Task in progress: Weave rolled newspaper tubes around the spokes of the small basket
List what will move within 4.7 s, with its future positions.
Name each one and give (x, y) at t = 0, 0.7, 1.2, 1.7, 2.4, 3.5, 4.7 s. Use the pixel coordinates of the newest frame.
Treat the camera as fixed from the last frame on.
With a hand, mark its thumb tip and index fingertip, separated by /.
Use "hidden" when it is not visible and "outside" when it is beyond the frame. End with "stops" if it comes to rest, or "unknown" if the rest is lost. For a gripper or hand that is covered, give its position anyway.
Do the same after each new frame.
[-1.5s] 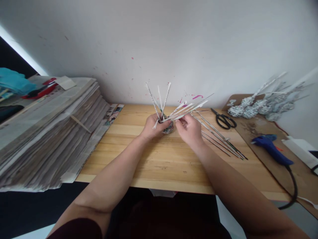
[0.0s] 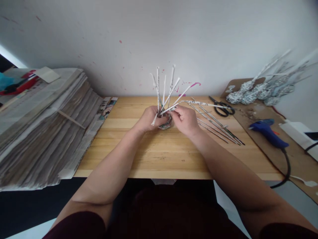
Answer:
right hand: (169, 111)/(167, 113) (168, 118)/(166, 120) (165, 125)/(167, 120) (166, 121)/(168, 118) (170, 114)/(167, 115) (172, 113)/(172, 112) (172, 106)/(175, 113)

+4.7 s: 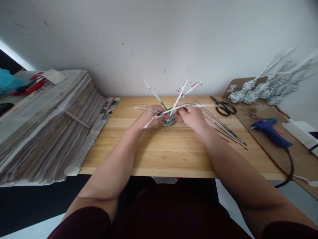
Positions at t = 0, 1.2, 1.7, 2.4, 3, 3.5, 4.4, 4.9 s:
left hand: (168, 117)/(167, 119) (168, 114)/(163, 114) (164, 110)/(161, 110) (166, 112)/(165, 110) (166, 110)/(164, 111) (169, 116)/(169, 112) (166, 109)/(164, 110) (165, 108)/(162, 109)
right hand: (173, 106)/(176, 112) (169, 106)/(171, 110) (168, 108)/(173, 109) (170, 110)/(174, 112) (170, 111)/(171, 111) (169, 111)/(172, 110) (170, 116)/(171, 116) (167, 114)/(168, 114)

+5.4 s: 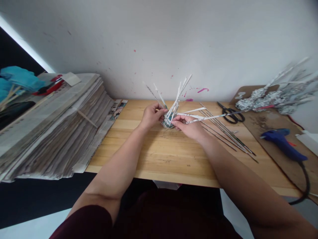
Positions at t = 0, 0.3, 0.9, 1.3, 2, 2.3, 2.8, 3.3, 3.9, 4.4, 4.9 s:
left hand: (168, 110)/(163, 111) (169, 109)/(164, 111) (167, 117)/(167, 112) (167, 110)/(164, 113) (169, 115)/(169, 113) (165, 116)/(167, 112) (166, 114)/(164, 111) (169, 119)/(173, 114) (166, 120)/(171, 110) (165, 119)/(169, 119) (163, 119)/(164, 120)
right hand: (170, 122)/(172, 123) (171, 121)/(171, 122) (171, 123)/(171, 121) (171, 123)/(168, 119) (170, 125)/(166, 120) (170, 125)/(168, 118) (171, 123)/(170, 120) (170, 123)/(169, 121) (169, 123)/(169, 121) (169, 123)/(169, 119) (179, 117)/(177, 114)

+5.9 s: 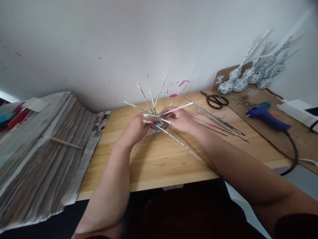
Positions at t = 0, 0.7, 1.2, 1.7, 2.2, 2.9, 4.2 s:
left hand: (153, 123)/(160, 123) (155, 122)/(156, 125) (152, 123)/(156, 123) (151, 123)/(155, 122) (151, 120)/(153, 121) (153, 122)/(155, 121) (158, 121)/(159, 122)
right hand: (165, 119)/(159, 116) (159, 120)/(158, 116) (159, 119)/(158, 115) (162, 116)/(164, 106) (159, 127)/(159, 126) (162, 125)/(163, 125) (158, 118)/(160, 118)

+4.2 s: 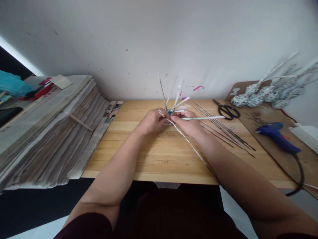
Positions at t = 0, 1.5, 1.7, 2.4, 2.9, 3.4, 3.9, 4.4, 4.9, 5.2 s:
left hand: (168, 119)/(169, 120) (169, 118)/(166, 120) (170, 118)/(166, 121) (172, 121)/(167, 122) (168, 122)/(173, 122) (171, 121)/(171, 122) (172, 121)/(171, 118) (172, 115)/(167, 117) (172, 116)/(171, 116) (171, 115)/(171, 114)
right hand: (169, 117)/(171, 117) (174, 116)/(176, 116) (175, 115)/(177, 117) (175, 116)/(175, 117) (175, 117)/(175, 115) (172, 119)/(173, 118) (171, 117)/(172, 116) (175, 117)/(171, 117) (176, 117)/(173, 118) (178, 117)/(177, 114)

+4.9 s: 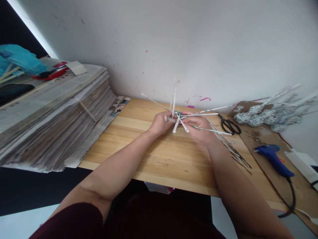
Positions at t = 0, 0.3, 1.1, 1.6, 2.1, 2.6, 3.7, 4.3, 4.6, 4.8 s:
small woven newspaper basket with spokes: (177, 119) (178, 119) (179, 119) (175, 126) (176, 126) (174, 123) (174, 124) (174, 126) stops
left hand: (177, 121)/(176, 121) (177, 120)/(177, 119) (177, 122)/(178, 123) (177, 127)/(175, 126) (176, 128)/(177, 127) (175, 123)/(176, 124) (172, 120)/(172, 120) (171, 121)/(174, 119) (171, 123)/(173, 122) (172, 127)/(174, 127)
right hand: (183, 123)/(179, 123) (184, 123)/(183, 120) (185, 118)/(182, 118) (180, 120)/(180, 121) (179, 121)/(182, 121) (178, 127)/(177, 127) (179, 127)/(177, 128) (180, 131)/(177, 131) stops

